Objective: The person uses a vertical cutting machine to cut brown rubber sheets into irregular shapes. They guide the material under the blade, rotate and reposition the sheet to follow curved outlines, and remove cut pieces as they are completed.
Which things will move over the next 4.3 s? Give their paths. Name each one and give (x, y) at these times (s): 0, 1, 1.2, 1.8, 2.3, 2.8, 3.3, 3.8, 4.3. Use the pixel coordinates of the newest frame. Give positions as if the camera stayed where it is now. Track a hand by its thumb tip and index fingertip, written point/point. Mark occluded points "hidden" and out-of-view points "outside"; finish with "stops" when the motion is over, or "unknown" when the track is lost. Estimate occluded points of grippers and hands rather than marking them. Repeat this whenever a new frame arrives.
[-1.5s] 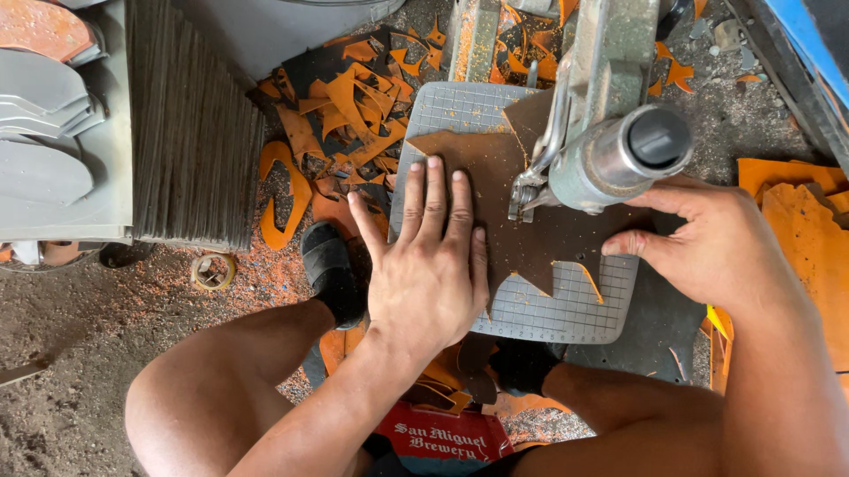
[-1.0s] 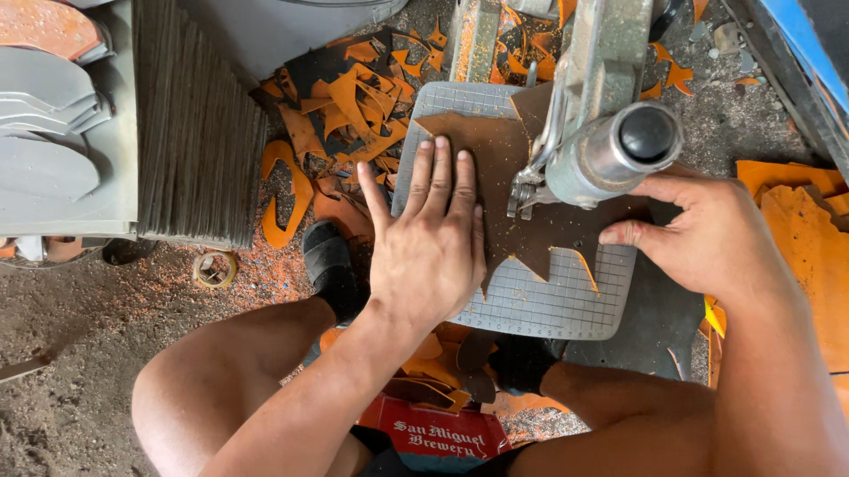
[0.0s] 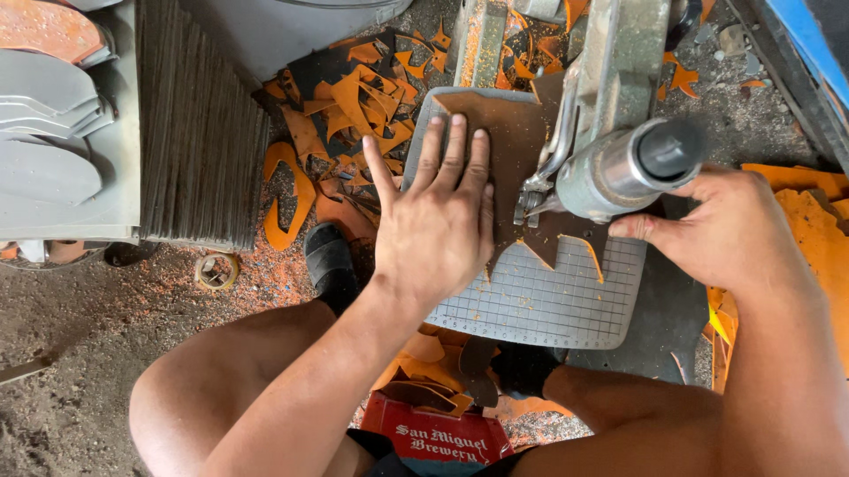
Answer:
brown rubber sheet: (547, 223) (574, 230) (583, 236) (592, 245) (599, 244) (607, 219) (609, 194) (530, 292) (525, 301)
jagged brown rubber offcut: hidden hidden hidden hidden hidden (505, 143) (445, 59) (293, 128) (293, 128)
left hand: (481, 191)/(473, 131) (521, 149)/(541, 102) (531, 142)/(546, 93) (538, 118)/(555, 79) (540, 106)/(546, 84) (536, 92)/(505, 88) (417, 44)/(377, 58) (516, 370)/(490, 294) (466, 348)/(473, 294)
right hand: (617, 232)/(634, 189) (585, 270)/(637, 227) (575, 278)/(621, 217) (569, 275)/(617, 193) (572, 263)/(620, 174) (568, 251)/(608, 177) (573, 239)/(607, 175) (523, 350)/(559, 283) (530, 366)/(545, 282)

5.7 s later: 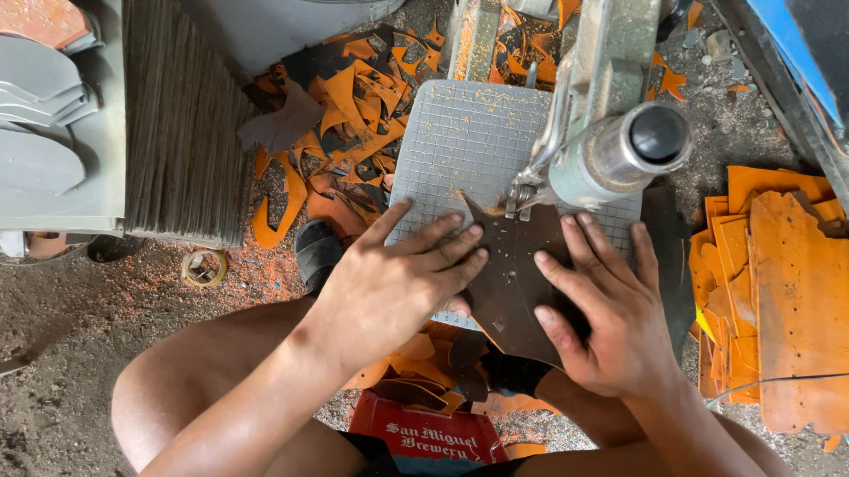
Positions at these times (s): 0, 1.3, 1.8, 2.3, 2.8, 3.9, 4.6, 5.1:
brown rubber sheet: (515, 278) (515, 275) (514, 266) (517, 253) (513, 243) (519, 232) (513, 226) (517, 184)
left hand: (458, 291)/(480, 254) (461, 304)/(475, 251) (462, 291)/(481, 235) (462, 274)/(482, 219) (458, 247)/(488, 203) (498, 314)/(468, 252) (505, 292)/(470, 232) (506, 270)/(473, 213)
right hand: (542, 307)/(542, 257) (544, 296)/(540, 251) (548, 276)/(543, 236) (554, 255)/(542, 223) (549, 246)/(546, 209) (542, 323)/(553, 242) (539, 305)/(556, 228) (540, 289)/(561, 215)

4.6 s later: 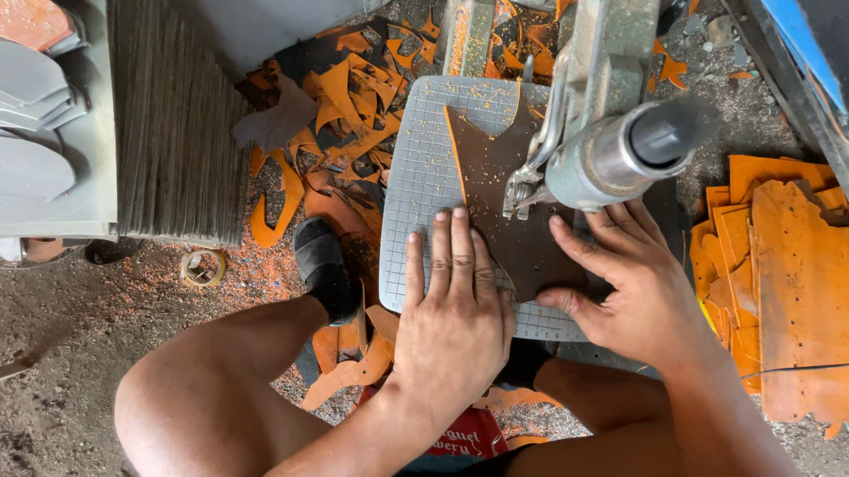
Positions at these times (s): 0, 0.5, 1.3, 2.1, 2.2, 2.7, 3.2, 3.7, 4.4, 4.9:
brown rubber sheet: (511, 223) (514, 180) (524, 155) (540, 177) (538, 173) (543, 168) (553, 222) (571, 219) (602, 190) (575, 246)
left hand: (504, 290)/(467, 229) (505, 268)/(470, 210) (491, 236)/(479, 176) (493, 201)/(500, 141) (493, 195)/(498, 132) (581, 344)/(528, 251) (585, 316)/(524, 234) (583, 339)/(527, 253) (569, 303)/(523, 230) (541, 324)/(515, 245)
right hand: (539, 302)/(554, 225) (539, 286)/(559, 211) (529, 254)/(559, 200) (520, 234)/(561, 188) (527, 244)/(563, 187) (592, 231)/(554, 137) (584, 247)/(597, 92) (571, 251)/(603, 153) (558, 232)/(624, 154) (565, 282)/(596, 241)

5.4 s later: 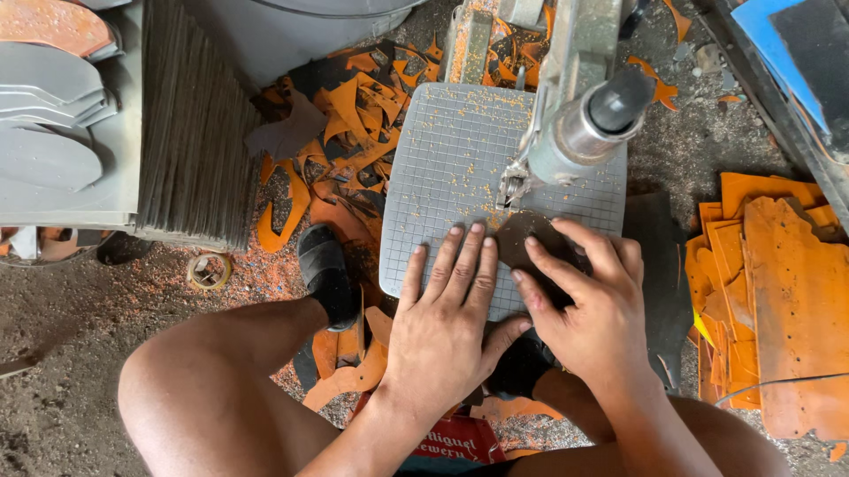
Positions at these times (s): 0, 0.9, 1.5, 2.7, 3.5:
brown rubber sheet: (537, 245) (537, 232) (545, 225) (576, 251) (485, 392)
left hand: (528, 321)/(486, 238) (505, 289)/(489, 231) (513, 303)/(479, 230) (510, 296)/(478, 226) (385, 268)/(372, 265)
right hand: (518, 276)/(529, 244) (522, 261)/(532, 228) (527, 244)/(537, 213) (555, 172)/(570, 155) (533, 399)/(542, 341)

